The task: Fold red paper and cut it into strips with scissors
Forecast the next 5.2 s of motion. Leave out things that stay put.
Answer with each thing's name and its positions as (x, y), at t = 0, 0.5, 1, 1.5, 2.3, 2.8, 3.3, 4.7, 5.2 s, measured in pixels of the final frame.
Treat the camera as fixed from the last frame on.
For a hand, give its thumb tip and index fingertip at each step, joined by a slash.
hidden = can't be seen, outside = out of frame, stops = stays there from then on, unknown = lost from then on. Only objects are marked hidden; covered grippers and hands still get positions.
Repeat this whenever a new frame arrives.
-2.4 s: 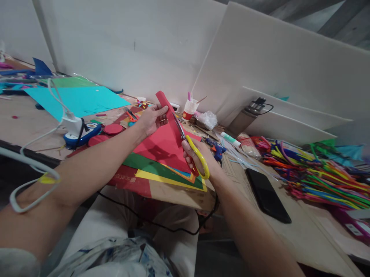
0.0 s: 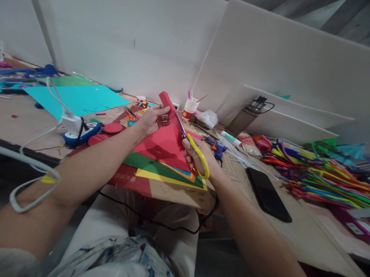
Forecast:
folded red paper strip: (172, 115) (173, 116) (173, 118) (172, 118) (173, 119) (173, 119) (174, 121) (174, 124) (173, 125)

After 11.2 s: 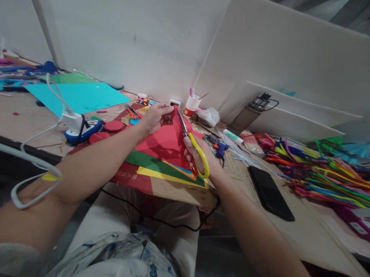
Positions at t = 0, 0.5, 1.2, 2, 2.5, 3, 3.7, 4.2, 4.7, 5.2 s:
yellow-handled scissors: (191, 142) (192, 142) (191, 142) (191, 143) (191, 143) (192, 142) (194, 141) (194, 144) (176, 155) (177, 154)
folded red paper strip: (177, 126) (178, 126) (177, 128) (178, 128) (178, 128) (178, 128) (177, 129) (164, 117) (152, 110) (163, 108)
left hand: (176, 108)/(171, 110) (175, 108)/(172, 110) (177, 108)/(172, 112) (177, 109)/(172, 112) (178, 109)/(173, 113) (178, 109)/(174, 112) (175, 112)/(173, 114) (152, 94)/(154, 96) (146, 88)/(147, 88) (153, 92)/(155, 92)
right hand: (183, 136)/(185, 147) (183, 135)/(185, 147) (183, 136)/(186, 147) (184, 136)/(186, 147) (184, 136)/(187, 148) (183, 135)/(187, 147) (187, 133)/(187, 146) (183, 142)/(187, 146) (178, 153)/(178, 149) (165, 129)/(168, 113)

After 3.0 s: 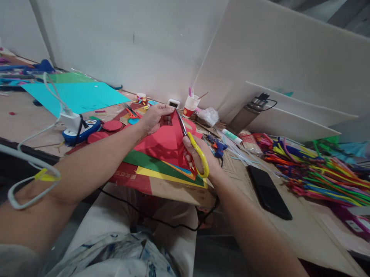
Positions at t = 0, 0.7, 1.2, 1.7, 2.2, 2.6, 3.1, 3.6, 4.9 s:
yellow-handled scissors: (190, 142) (193, 141) (193, 144) (175, 155) stops
folded red paper strip: (177, 128) (176, 129) (163, 117) (151, 110) (161, 108) (164, 113) (174, 113) (197, 115) (178, 125)
left hand: (176, 108)/(172, 112) (174, 112)/(171, 114) (151, 94)/(153, 96) (145, 88)/(146, 88) (152, 92)/(154, 92) (153, 99)/(154, 100) (154, 106)/(154, 106) unknown
right hand: (182, 135)/(186, 147) (185, 133)/(186, 146) (182, 142)/(186, 146) (177, 153)/(176, 149) (164, 129)/(167, 112) (180, 124)/(177, 117) (186, 119)/(184, 117) (190, 116)/(191, 117) (183, 126)/(183, 123)

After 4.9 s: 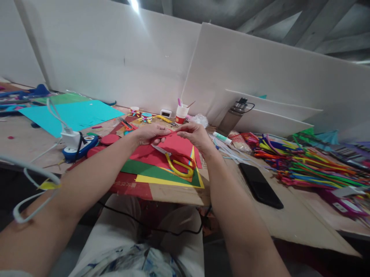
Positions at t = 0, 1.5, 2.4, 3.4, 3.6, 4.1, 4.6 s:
folded red paper strip: (171, 133) (172, 126) (168, 131) (169, 137) (170, 138) (171, 136) (175, 133)
left hand: (173, 131)/(170, 136) (165, 125)/(163, 126) (175, 130)/(170, 134) (172, 134)/(170, 140) (172, 136)/(172, 141) (176, 138)/(176, 139) (177, 138)/(177, 139)
right hand: (176, 134)/(176, 131) (185, 124)/(185, 127) (173, 132)/(173, 126) (171, 137)/(172, 136) (171, 136)/(173, 136) (173, 134)/(175, 134) (174, 135)/(176, 129)

